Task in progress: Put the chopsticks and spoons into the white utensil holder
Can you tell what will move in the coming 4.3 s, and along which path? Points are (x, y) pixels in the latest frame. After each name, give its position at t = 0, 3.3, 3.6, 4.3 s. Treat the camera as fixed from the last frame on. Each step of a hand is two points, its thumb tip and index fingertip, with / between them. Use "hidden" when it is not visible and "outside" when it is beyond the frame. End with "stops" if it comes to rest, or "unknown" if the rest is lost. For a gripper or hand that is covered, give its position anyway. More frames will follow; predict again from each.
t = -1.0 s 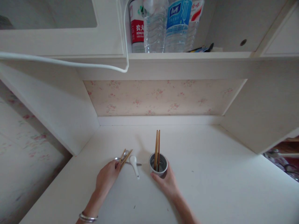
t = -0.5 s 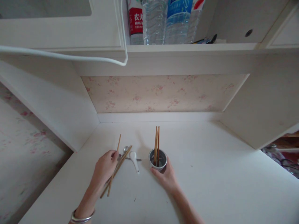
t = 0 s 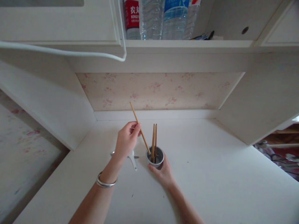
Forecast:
wooden chopstick: hidden (116, 157) (160, 136) (157, 144)
right hand: (150, 166)/(157, 149) (116, 160)/(117, 151) (157, 138)/(157, 138) (157, 144)/(155, 145)

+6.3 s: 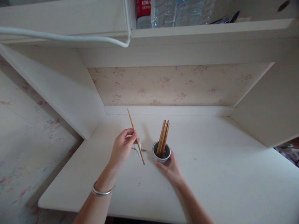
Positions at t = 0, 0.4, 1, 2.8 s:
wooden chopstick: (136, 137) (156, 132) (157, 137) (157, 138)
large metal spoon: (134, 149) (134, 149) (134, 149) (127, 148)
left hand: (137, 134)/(136, 133) (157, 132)/(158, 131) (157, 139)/(158, 142) (163, 166)/(160, 148)

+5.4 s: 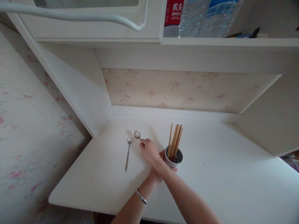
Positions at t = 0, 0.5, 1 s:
large metal spoon: (141, 140) (188, 136) (187, 139)
right hand: (143, 143)/(140, 144) (185, 140)/(181, 139) (185, 143)/(182, 143)

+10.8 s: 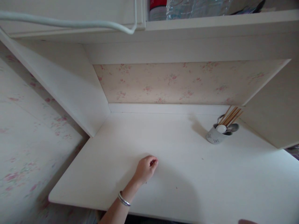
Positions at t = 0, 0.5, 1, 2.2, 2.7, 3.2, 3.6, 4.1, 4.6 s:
left hand: (157, 161)/(159, 162) (157, 160)/(159, 162) (156, 154)/(157, 156) (157, 157)/(159, 159) stops

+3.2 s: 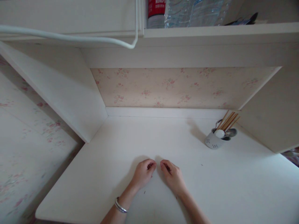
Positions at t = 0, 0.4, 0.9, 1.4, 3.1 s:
white utensil holder: (215, 139) (215, 139) (215, 139) (215, 139) (200, 144)
large metal spoon: (230, 133) (230, 133) (230, 133) (230, 133) (207, 131)
long thin metal spoon: (218, 123) (218, 123) (218, 123) (218, 123) (193, 126)
white ceramic spoon: (220, 134) (220, 134) (220, 134) (220, 134) (199, 135)
left hand: (156, 164)/(157, 167) (156, 164)/(158, 166) (156, 164)/(158, 166) (155, 164)/(158, 166) (150, 158)/(150, 152)
right hand: (162, 163)/(159, 164) (162, 164)/(159, 165) (162, 164)/(159, 165) (162, 164)/(159, 165) (194, 143)/(201, 139)

